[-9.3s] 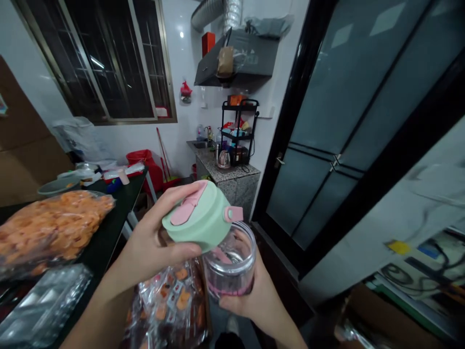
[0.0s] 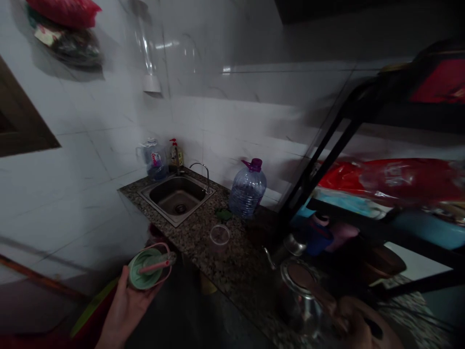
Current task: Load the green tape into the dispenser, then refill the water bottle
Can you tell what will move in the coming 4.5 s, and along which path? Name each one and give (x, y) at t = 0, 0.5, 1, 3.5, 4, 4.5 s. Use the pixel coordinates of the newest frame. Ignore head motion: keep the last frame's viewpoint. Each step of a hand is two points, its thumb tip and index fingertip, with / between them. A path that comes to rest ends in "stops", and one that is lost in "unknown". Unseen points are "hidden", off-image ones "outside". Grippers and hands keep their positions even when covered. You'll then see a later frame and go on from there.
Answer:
mint green and pink bottle lid: (147, 269) (132, 282) (126, 289) (161, 259) (160, 260) (153, 268)
steel gooseneck kettle: hidden (276, 248) (275, 237) hidden (401, 341) (401, 336)
left hand: (132, 265)/(152, 256) (112, 281)/(134, 269) (105, 288)/(125, 274) (150, 256)/(165, 246) (148, 255)/(163, 246) (141, 264)/(155, 256)

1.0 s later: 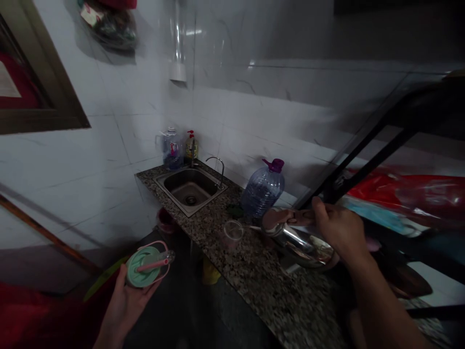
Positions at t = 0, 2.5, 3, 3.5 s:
mint green and pink bottle lid: (145, 267) (177, 244) (177, 245) (170, 251)
steel gooseneck kettle: (299, 240) hidden outside outside
left hand: (128, 263)/(144, 253) (169, 240)/(182, 233) (167, 239)/(180, 233) (161, 247)/(172, 241)

